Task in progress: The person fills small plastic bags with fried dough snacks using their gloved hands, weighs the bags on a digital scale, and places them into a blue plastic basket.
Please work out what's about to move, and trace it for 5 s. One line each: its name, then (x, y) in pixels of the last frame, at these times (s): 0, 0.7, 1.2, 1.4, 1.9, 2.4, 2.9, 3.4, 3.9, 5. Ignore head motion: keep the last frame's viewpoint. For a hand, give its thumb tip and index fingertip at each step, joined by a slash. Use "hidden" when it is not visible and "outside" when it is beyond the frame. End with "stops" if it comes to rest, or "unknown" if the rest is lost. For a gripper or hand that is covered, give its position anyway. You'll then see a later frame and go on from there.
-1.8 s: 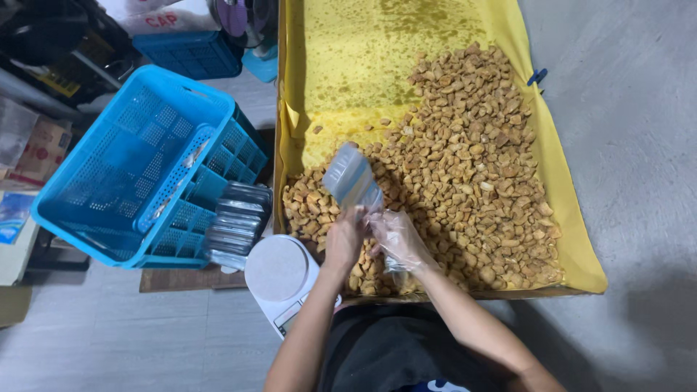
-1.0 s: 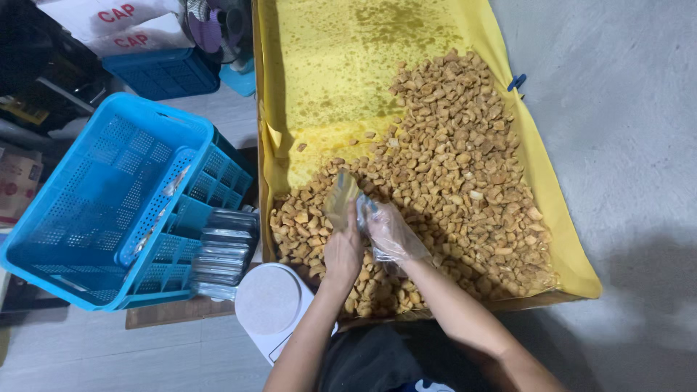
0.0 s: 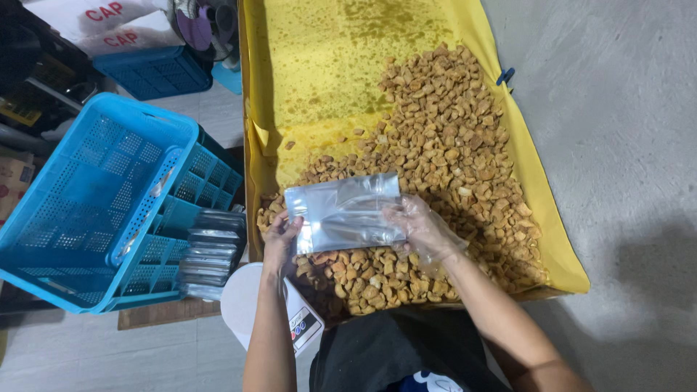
left hand: (298, 222)/(296, 216) (302, 208)/(300, 200) (305, 207)/(310, 207) (305, 210)/(313, 209) (303, 208)/(304, 199) (278, 218)/(281, 176) (255, 247)/(244, 206) (257, 248)/(248, 207) (287, 230)/(282, 191) (358, 205)/(341, 173)
right hand: (385, 217)/(383, 204) (362, 220)/(356, 216) (372, 211)/(366, 210) (389, 198)/(384, 199) (342, 210)/(341, 211) (353, 146)/(343, 139) (340, 240)/(326, 207) (352, 248)/(339, 219) (355, 216)/(349, 191) (366, 165)/(353, 170)

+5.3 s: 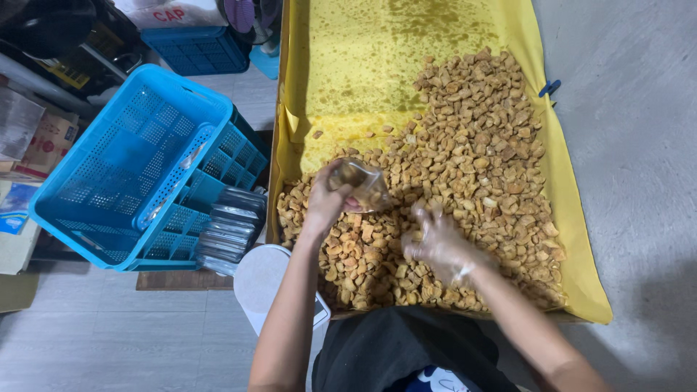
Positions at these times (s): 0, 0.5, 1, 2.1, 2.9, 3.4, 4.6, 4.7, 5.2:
left hand: (349, 192)/(339, 161) (328, 196)/(316, 167) (315, 211)/(306, 174) (394, 208)/(387, 172) (355, 202)/(367, 172) (306, 205)/(309, 174) (378, 203)/(379, 181) (377, 204)/(382, 182) (356, 200)/(366, 172)
right hand: (403, 249)/(418, 200) (397, 267)/(398, 254) (392, 251)/(389, 230) (427, 141)/(416, 131) (414, 184)/(395, 169) (341, 294)/(329, 270) (399, 181)/(395, 150) (400, 190)/(388, 153) (394, 205)/(389, 167)

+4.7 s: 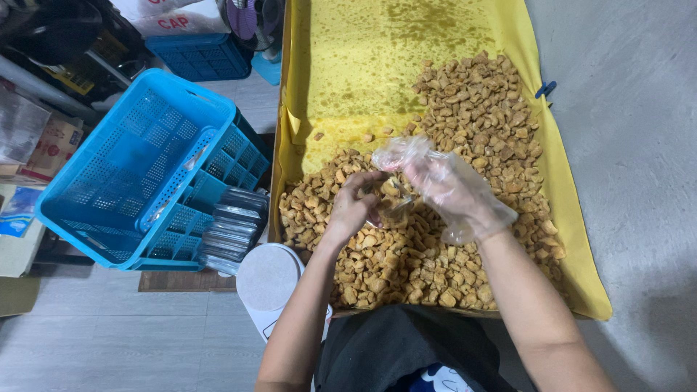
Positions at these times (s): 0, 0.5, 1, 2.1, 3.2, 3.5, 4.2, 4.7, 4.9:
left hand: (375, 199)/(380, 178) (354, 196)/(364, 169) (339, 199)/(344, 170) (355, 204)/(365, 173) (207, 290)/(195, 264) (202, 292)/(193, 271) (197, 309)/(182, 287) (233, 290)/(217, 273) (226, 241)/(217, 232)
right hand: (397, 184)/(385, 148) (391, 199)/(386, 163) (399, 268)/(398, 250) (427, 154)/(422, 150) (334, 231)/(328, 225) (333, 231)/(323, 226) (336, 233)/(328, 228) (341, 237)/(334, 232) (352, 244)/(345, 237)

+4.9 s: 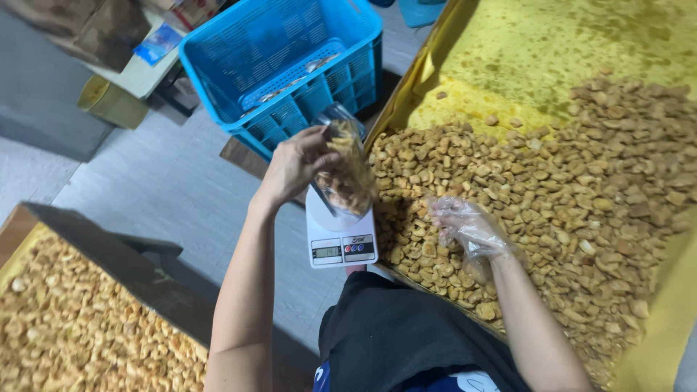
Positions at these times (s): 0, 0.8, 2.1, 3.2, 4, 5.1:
left hand: (337, 159)/(331, 147) (445, 167)/(444, 173) (425, 194)/(436, 193) (450, 195)/(451, 173) (483, 166)/(479, 159) (411, 107)/(411, 104)
right hand: (438, 216)/(433, 206) (557, 214)/(554, 206) (555, 214)/(562, 206) (580, 212)/(578, 201) (528, 220)/(500, 213) (541, 243)/(529, 230)

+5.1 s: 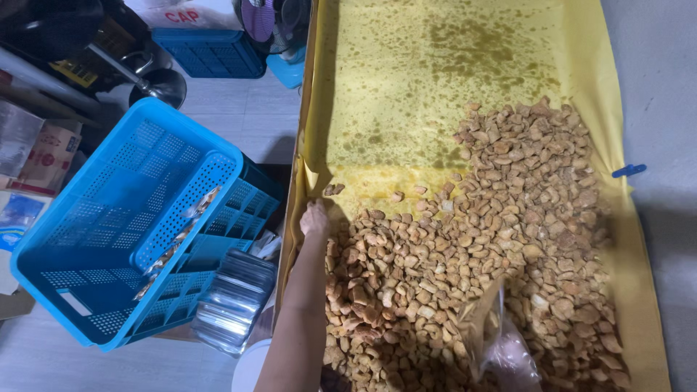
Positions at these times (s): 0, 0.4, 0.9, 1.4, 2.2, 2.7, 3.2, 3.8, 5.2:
left hand: (317, 205)/(316, 201) (372, 290)/(378, 272) (362, 301)/(362, 272) (349, 326)/(358, 298) (306, 353)/(307, 306) (332, 361)/(334, 304) (398, 354)/(390, 301) (376, 344)/(384, 296) (388, 363)/(385, 299)
right hand: (493, 339)/(476, 322) (472, 313)/(455, 298) (426, 312)/(422, 307) (432, 311)/(422, 291) (385, 357)/(404, 305) (448, 322)/(437, 289) (412, 299)/(415, 289) (426, 370)/(419, 354) (421, 338)/(417, 321)

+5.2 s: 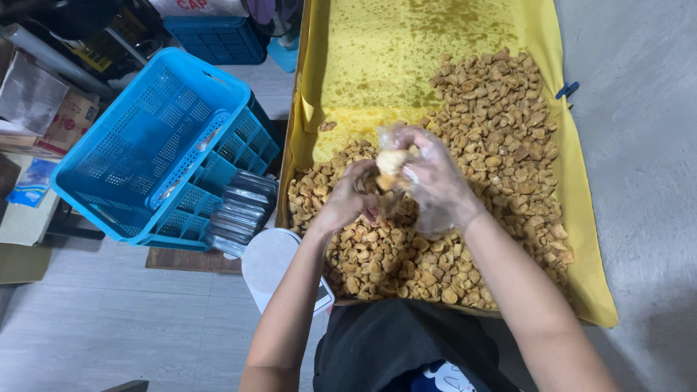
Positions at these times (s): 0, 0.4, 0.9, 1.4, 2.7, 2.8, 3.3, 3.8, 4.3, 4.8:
left hand: (377, 203)/(375, 163) (375, 202)/(375, 163) (308, 224)/(312, 190) (225, 270)/(212, 243) (255, 272)/(246, 246) (245, 240)/(244, 235) (261, 98)/(249, 115) (371, 128)/(377, 109) (361, 140)/(355, 121) (367, 155)/(368, 143)
right hand: (399, 160)/(396, 150) (379, 168)/(372, 148) (404, 154)/(396, 142) (368, 195)/(360, 184) (360, 209)/(353, 207) (362, 209)/(356, 208) (373, 181)/(364, 179) (415, 188)/(392, 171) (417, 181)/(393, 168) (422, 184)/(399, 173)

